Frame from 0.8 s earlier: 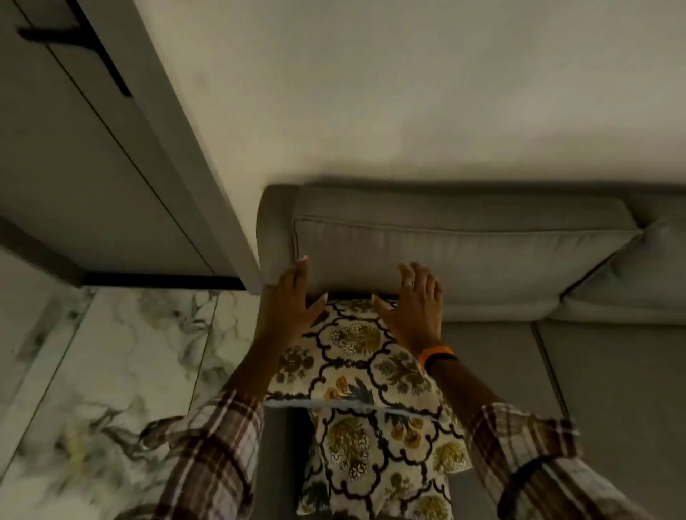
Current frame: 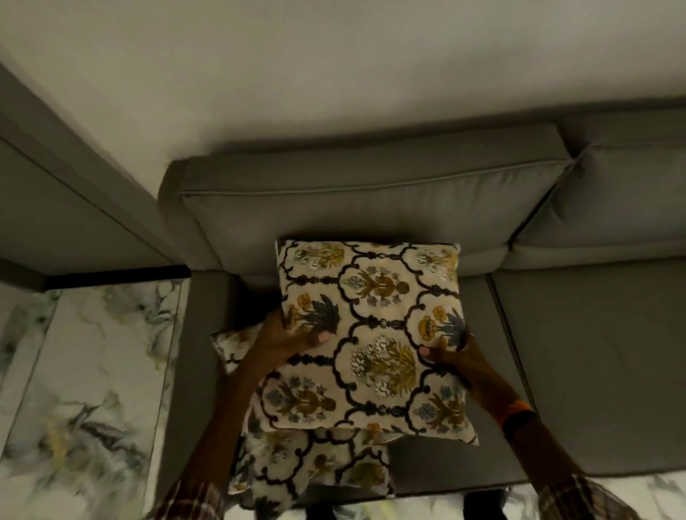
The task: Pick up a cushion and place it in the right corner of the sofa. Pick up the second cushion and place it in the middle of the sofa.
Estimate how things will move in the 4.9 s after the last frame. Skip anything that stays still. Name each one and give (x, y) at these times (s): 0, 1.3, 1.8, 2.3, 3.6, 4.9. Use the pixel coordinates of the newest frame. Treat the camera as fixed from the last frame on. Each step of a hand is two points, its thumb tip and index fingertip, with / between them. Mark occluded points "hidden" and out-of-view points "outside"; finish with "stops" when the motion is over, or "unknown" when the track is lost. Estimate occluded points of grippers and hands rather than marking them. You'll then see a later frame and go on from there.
floral patterned cushion: (371, 339) outside outside outside stops
floral patterned cushion: (281, 450) (281, 450) (281, 450) (281, 450) (429, 327) (430, 309)
left hand: (336, 334)/(305, 302) outside outside (623, 298)/(625, 260) (395, 318)/(362, 304) (434, 332)/(404, 303)
right hand: (418, 353)/(430, 326) outside outside (631, 317)/(607, 319) (455, 341)/(452, 329) (458, 350)/(480, 336)

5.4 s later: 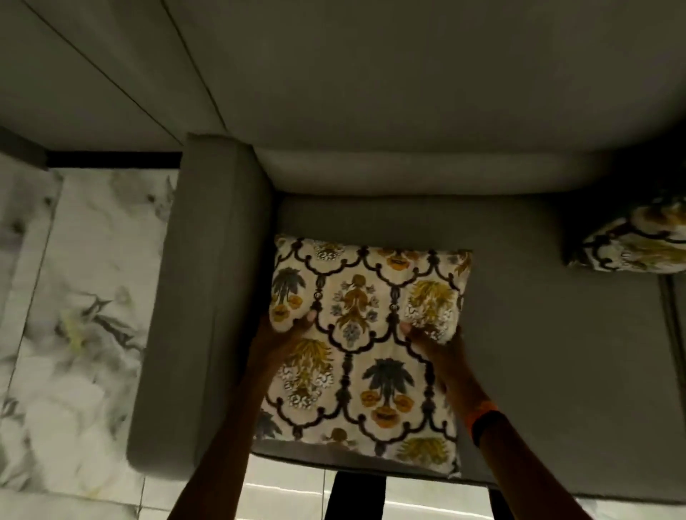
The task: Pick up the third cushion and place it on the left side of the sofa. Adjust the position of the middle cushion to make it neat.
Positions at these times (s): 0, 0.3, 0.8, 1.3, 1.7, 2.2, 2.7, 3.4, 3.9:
floral patterned cushion: (639, 240) (639, 240) (639, 240) (639, 240) (639, 240) (639, 240) (649, 158) (669, 190) (669, 190)
floral patterned cushion: (362, 348) (358, 194) (352, 186) (351, 182) (337, 194) (337, 194) (337, 194) (337, 194) hidden
left hand: (316, 316)/(291, 300) (289, 248)/(248, 202) (292, 221)/(232, 186) (355, 172)/(321, 96) (332, 313)/(330, 262) (636, 291)/(585, 220) outside/(650, 191) outside outside
right hand: (398, 324)/(438, 302) (391, 236)/(439, 188) (379, 224)/(456, 182) (378, 234)/(442, 193) (383, 313)/(372, 265) outside outside outside outside

